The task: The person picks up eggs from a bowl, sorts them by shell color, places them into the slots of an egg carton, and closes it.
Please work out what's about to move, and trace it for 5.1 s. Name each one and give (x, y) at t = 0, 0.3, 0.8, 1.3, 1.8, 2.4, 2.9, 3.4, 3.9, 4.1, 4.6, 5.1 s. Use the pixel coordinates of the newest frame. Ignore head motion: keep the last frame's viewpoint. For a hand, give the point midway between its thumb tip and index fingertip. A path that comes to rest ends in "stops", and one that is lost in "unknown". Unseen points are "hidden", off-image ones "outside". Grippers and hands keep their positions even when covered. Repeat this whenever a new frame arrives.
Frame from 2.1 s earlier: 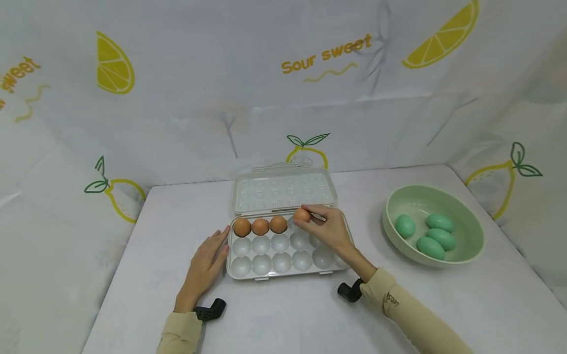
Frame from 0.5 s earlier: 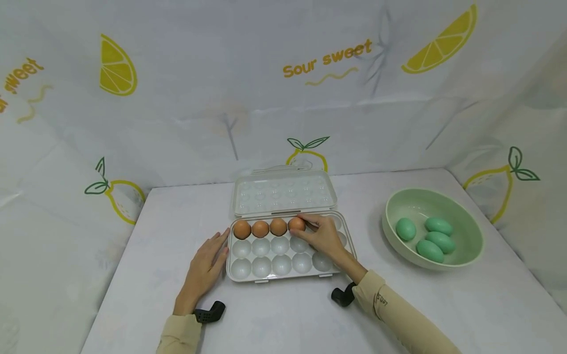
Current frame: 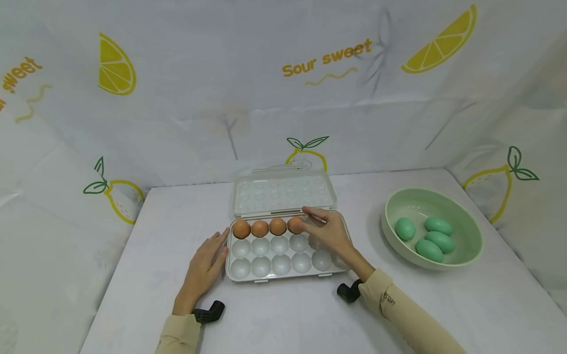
green egg: (405, 229) (405, 229) (405, 229) (405, 229) (405, 229) (405, 229) (400, 229) (399, 226) (398, 218) (400, 215) (402, 208) (372, 209)
right hand: (307, 218) (319, 212) (353, 205) (402, 205) (420, 215) (412, 223) (404, 229) (402, 227) (403, 217) (406, 214) (409, 208) (379, 208)

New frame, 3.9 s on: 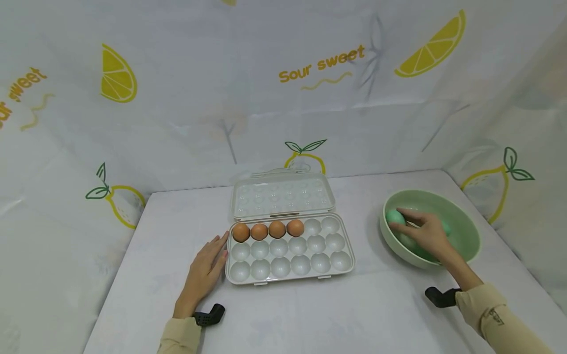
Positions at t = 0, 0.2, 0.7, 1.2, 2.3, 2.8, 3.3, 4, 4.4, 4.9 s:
green egg: (395, 219) (397, 216) (399, 209) (368, 210) (282, 233) (249, 242) (241, 248) stops
right hand: (401, 218) (404, 216) (406, 209) (376, 209) (286, 234) (252, 245) (243, 249) (241, 254) (243, 249) (252, 244)

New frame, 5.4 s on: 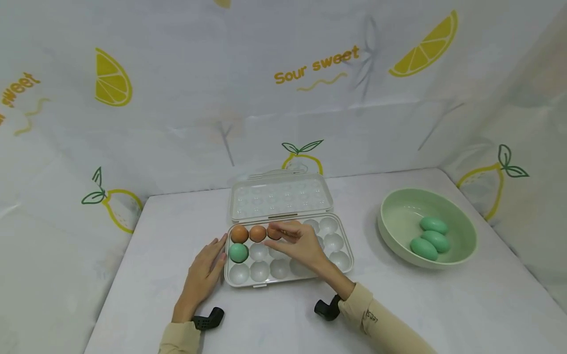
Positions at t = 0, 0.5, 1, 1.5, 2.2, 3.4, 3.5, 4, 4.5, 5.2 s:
green egg: (423, 249) (423, 249) (423, 249) (423, 249) (423, 249) (421, 248) (419, 247) (405, 231) (401, 224) (394, 216)
right hand: (275, 235) (314, 223) (357, 218) (404, 219) (431, 234) (423, 252) (421, 250) (406, 232) (403, 223) (400, 216)

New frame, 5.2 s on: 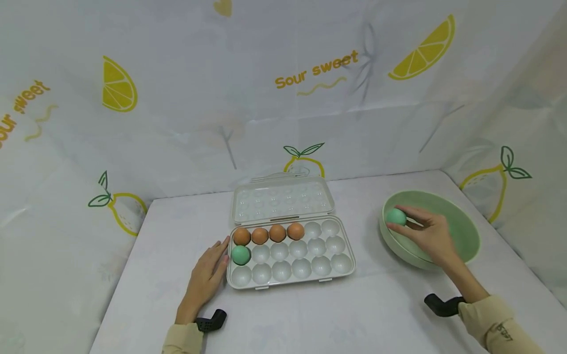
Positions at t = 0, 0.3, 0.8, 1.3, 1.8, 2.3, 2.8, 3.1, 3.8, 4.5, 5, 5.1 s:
green egg: (395, 217) (391, 216) (373, 219) (351, 223) (326, 227) (308, 231) (279, 241) (266, 248) (259, 253) stops
right hand: (401, 218) (397, 215) (380, 218) (358, 223) (331, 228) (312, 232) (282, 244) (268, 249) (260, 253) stops

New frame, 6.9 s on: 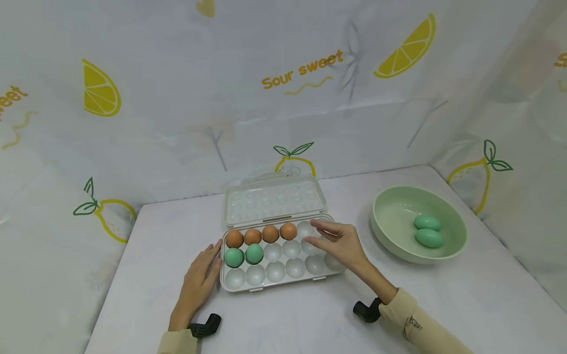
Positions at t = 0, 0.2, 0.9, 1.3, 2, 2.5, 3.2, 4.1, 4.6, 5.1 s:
green egg: (430, 238) (430, 238) (430, 238) (430, 238) (430, 238) (430, 238) (422, 243) (402, 239) (397, 227) (391, 215)
right hand: (317, 232) (331, 229) (368, 220) (383, 218) (425, 219) (430, 230) (421, 240) (403, 243) (399, 227) (395, 213)

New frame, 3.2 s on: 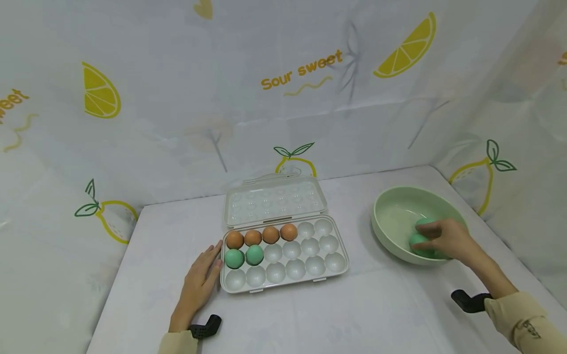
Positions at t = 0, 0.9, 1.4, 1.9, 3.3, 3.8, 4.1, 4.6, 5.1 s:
green egg: (423, 244) (402, 240) (398, 228) (391, 216) (309, 227) (280, 240) (273, 244) (271, 250) (272, 253)
right hand: (423, 241) (404, 244) (400, 228) (396, 214) (313, 227) (284, 242) (276, 246) (274, 251) (274, 253)

